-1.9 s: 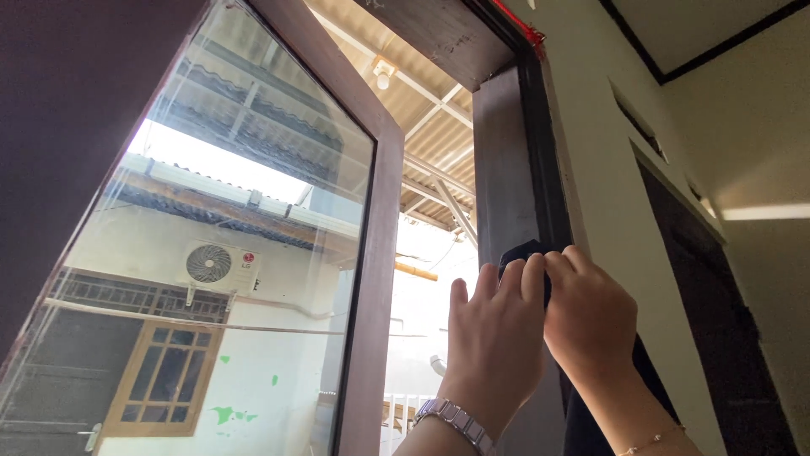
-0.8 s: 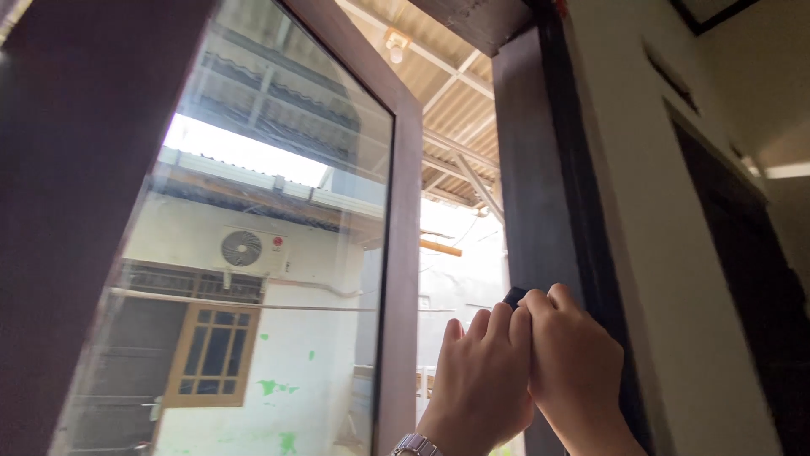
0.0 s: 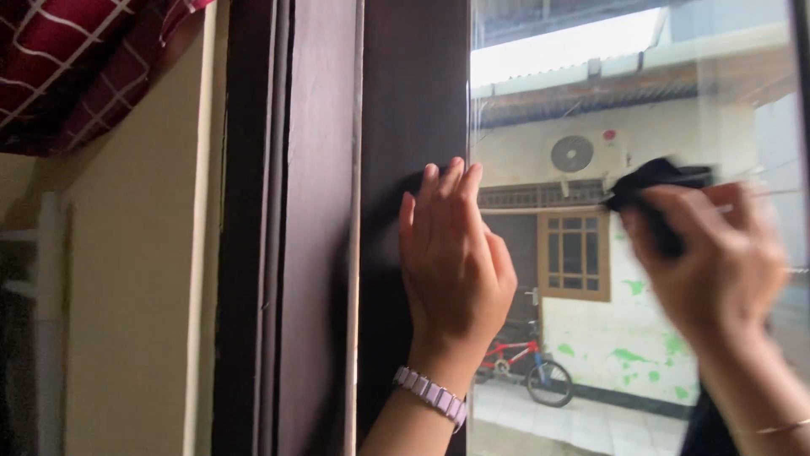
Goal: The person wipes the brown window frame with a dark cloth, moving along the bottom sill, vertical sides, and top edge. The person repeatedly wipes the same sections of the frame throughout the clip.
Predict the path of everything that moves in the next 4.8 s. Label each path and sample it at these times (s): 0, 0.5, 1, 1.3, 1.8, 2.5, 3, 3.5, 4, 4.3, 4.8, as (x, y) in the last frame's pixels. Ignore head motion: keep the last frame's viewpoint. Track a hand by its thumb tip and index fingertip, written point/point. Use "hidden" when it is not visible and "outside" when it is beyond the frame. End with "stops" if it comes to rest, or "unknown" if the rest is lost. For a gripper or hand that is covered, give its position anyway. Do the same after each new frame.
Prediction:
dark cleaning cloth: (661, 196) (494, 239) (658, 241) (470, 257) (612, 307) outside (599, 419) outside outside outside outside
left hand: (475, 232)/(476, 172) (455, 232)/(474, 253) (401, 240)/(431, 256) (394, 240)/(426, 257) (490, 310)/(482, 295) outside/(465, 416) outside/(468, 436) outside/(463, 452) outside outside outside
right hand: (639, 220)/(654, 195) (489, 243)/(500, 249) (648, 189)/(646, 200) (470, 259)/(493, 287) unknown

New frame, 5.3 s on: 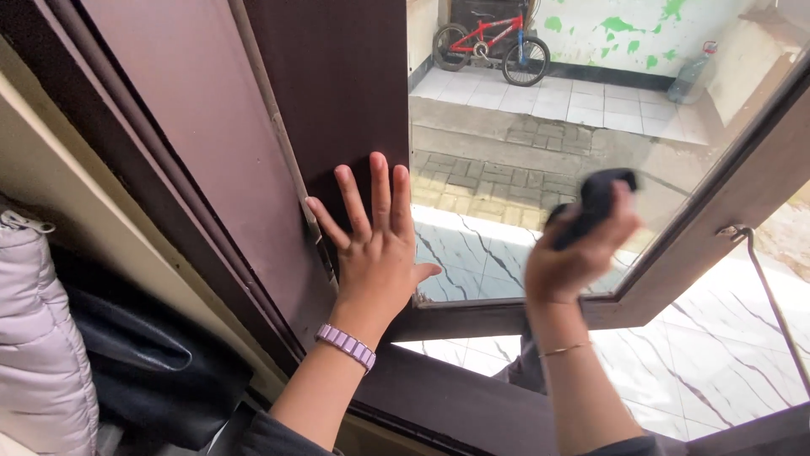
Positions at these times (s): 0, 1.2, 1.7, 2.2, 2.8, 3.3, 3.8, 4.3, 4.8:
dark cleaning cloth: (595, 209) (628, 305) (464, 330) (435, 328) (553, 266) (441, 363) (510, 393) (506, 395) (436, 368)
left hand: (441, 272)/(399, 173) (407, 317)/(411, 257) (404, 317)/(418, 274) (408, 316)/(414, 274) (448, 349)/(451, 350) (416, 368)/(412, 366) (478, 389)/(475, 377) (469, 406)/(466, 371) (418, 385)/(431, 363)
right hand: (573, 214)/(606, 193) (610, 314)/(641, 300) (469, 338)/(461, 317) (451, 343)/(451, 319) (529, 247)/(542, 256) (426, 399)/(430, 367) (519, 411)/(543, 405) (525, 411)/(577, 390) (424, 407)/(450, 372)

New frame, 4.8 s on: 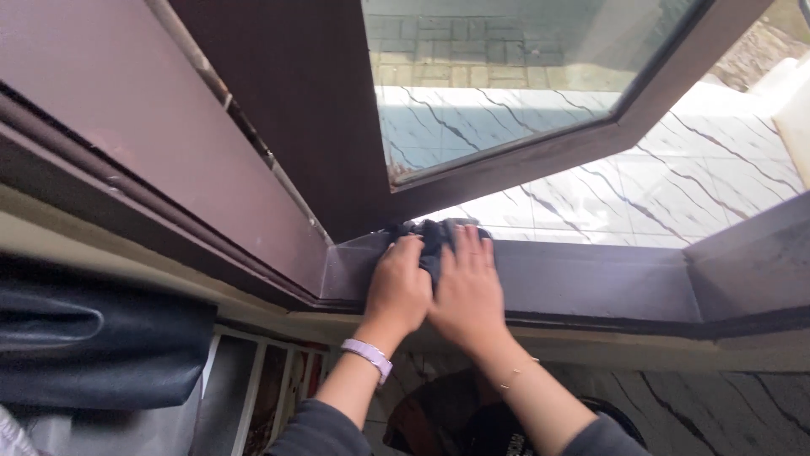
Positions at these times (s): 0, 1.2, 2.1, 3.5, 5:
dark cleaning cloth: (433, 247) (482, 252) (530, 262) (417, 242) (419, 274)
left hand: (418, 269)/(426, 243) (434, 253)/(431, 272) (381, 265)/(365, 244) (355, 252)/(358, 231) (412, 246)/(413, 245)
right hand: (429, 290)/(450, 247) (533, 279)/(532, 237) (556, 283)/(556, 257) (376, 268)/(365, 248) (427, 236)/(449, 237)

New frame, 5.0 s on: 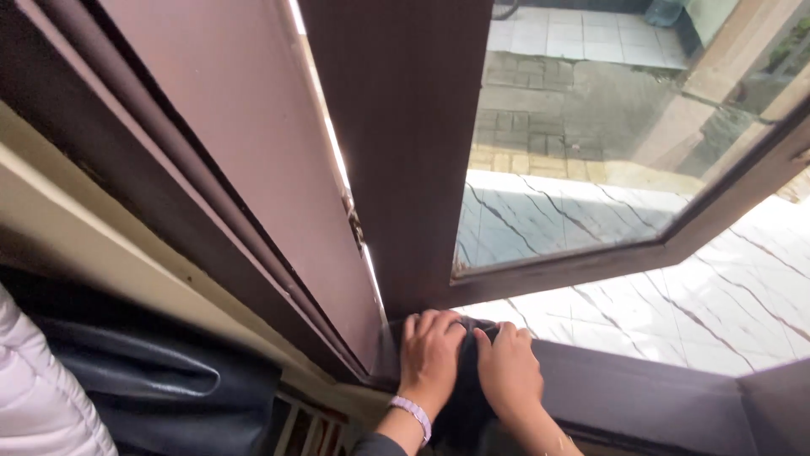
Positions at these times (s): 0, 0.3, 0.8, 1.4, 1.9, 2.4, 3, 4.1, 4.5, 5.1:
dark cleaning cloth: (468, 367) (514, 393) (639, 312) (573, 304) (628, 380) (553, 406) (504, 235) (509, 242) (753, 189) outside
left hand: (464, 339)/(464, 338) (490, 331)/(504, 315) (575, 274)/(567, 305) (571, 216)/(578, 241) (564, 294)/(527, 303) (568, 282)/(551, 291) (474, 224)/(496, 238) (493, 198)/(468, 154) (483, 195)/(478, 154) unknown
right hand: (479, 332)/(498, 334) (506, 349)/(515, 361) (697, 247)/(672, 251) (572, 343)/(565, 325) (691, 312)/(677, 318) (572, 335)/(564, 313) (465, 274)/(491, 260) (484, 273)/(503, 251) (707, 212)/(791, 177) outside

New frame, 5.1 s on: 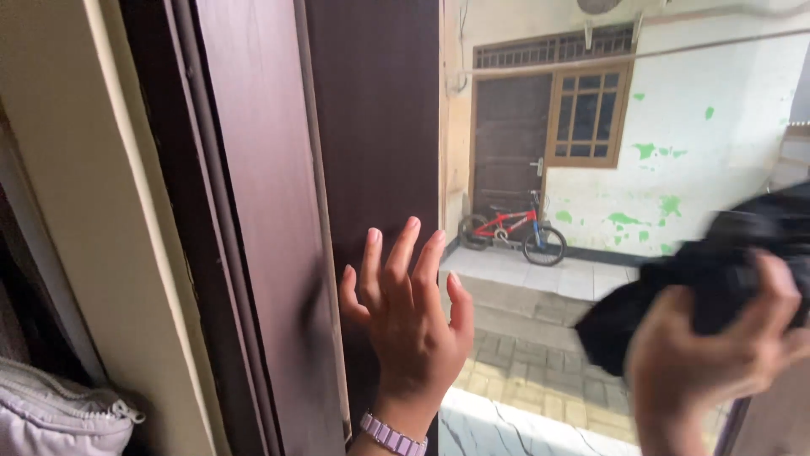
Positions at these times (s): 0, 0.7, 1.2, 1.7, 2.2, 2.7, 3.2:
dark cleaning cloth: (709, 279) (571, 16) outside outside outside outside outside
left hand: (445, 278)/(438, 242) (477, 56)/outside outside outside outside outside outside
right hand: (688, 302)/(741, 270) (559, 79)/outside outside outside outside outside outside

